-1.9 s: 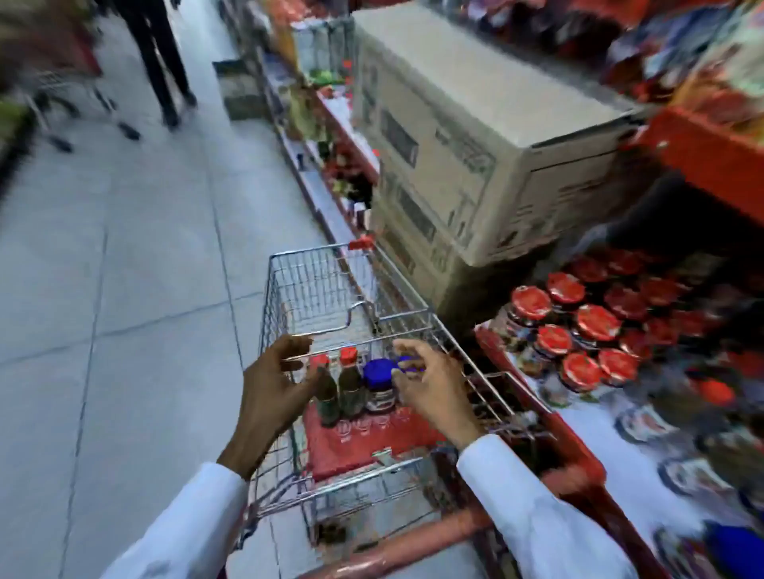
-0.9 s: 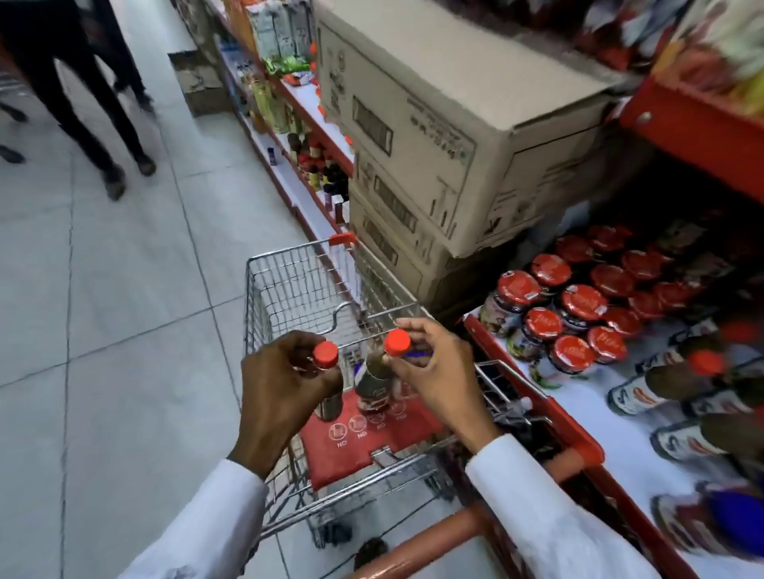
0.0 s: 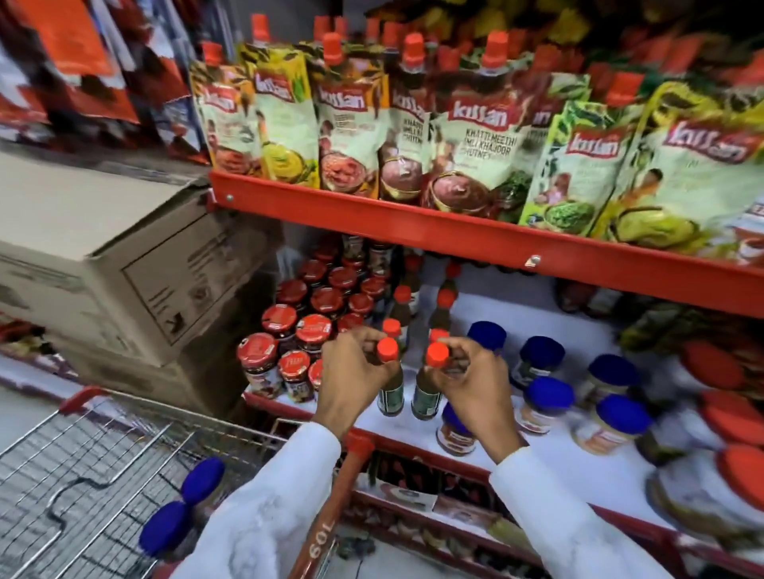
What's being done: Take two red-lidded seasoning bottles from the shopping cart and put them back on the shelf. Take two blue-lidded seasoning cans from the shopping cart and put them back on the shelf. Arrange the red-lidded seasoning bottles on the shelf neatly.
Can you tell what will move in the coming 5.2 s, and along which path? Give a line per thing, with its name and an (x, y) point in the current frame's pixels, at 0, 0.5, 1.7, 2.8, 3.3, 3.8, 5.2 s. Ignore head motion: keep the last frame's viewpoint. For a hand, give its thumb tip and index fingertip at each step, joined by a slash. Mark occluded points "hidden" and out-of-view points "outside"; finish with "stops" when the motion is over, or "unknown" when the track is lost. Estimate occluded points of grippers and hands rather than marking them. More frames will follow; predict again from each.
blue-lidded jar of dark seasoning: (171, 534) (171, 534) (161, 536) (294, 442) (572, 440) (574, 444) (545, 438)
blue-lidded jar of orange seasoning: (209, 487) (209, 487) (211, 490) (372, 401) (625, 440) (602, 452) (614, 457)
left hand: (394, 365)/(393, 346) (391, 370)/(385, 345) (178, 536)/(139, 531) (313, 464)/(296, 417) (586, 460)/(560, 413) (587, 458)/(564, 418) (398, 366)/(382, 355)
right hand: (431, 371)/(434, 343) (426, 377)/(429, 352) (200, 505)/(206, 458) (367, 435)/(372, 382) (648, 471)/(668, 428) (621, 468)/(636, 440) (414, 367)/(431, 357)

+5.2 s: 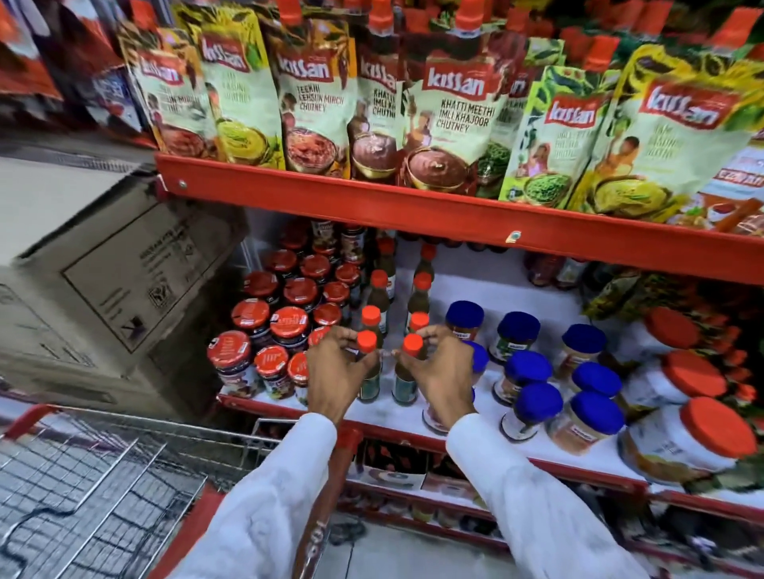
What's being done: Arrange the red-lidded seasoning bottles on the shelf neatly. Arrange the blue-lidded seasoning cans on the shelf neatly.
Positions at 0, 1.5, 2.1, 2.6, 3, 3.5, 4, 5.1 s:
blue-lidded jar of orange seasoning: (586, 423) (586, 423) (586, 423) (586, 423) (586, 423) (586, 423) (586, 423) (570, 420)
left hand: (382, 354)/(364, 343) (377, 365)/(371, 356) (377, 366)/(370, 356) (378, 371)/(369, 354) (401, 372)/(409, 354) (544, 427)/(529, 397) (516, 425)/(530, 394) (593, 429)/(592, 395)
right hand: (397, 353)/(414, 341) (400, 373)/(407, 357) (400, 371)/(405, 354) (401, 378)/(408, 350) (491, 412)/(500, 376) (567, 416)/(548, 381) (565, 422)/(550, 408) (613, 440)/(614, 399)

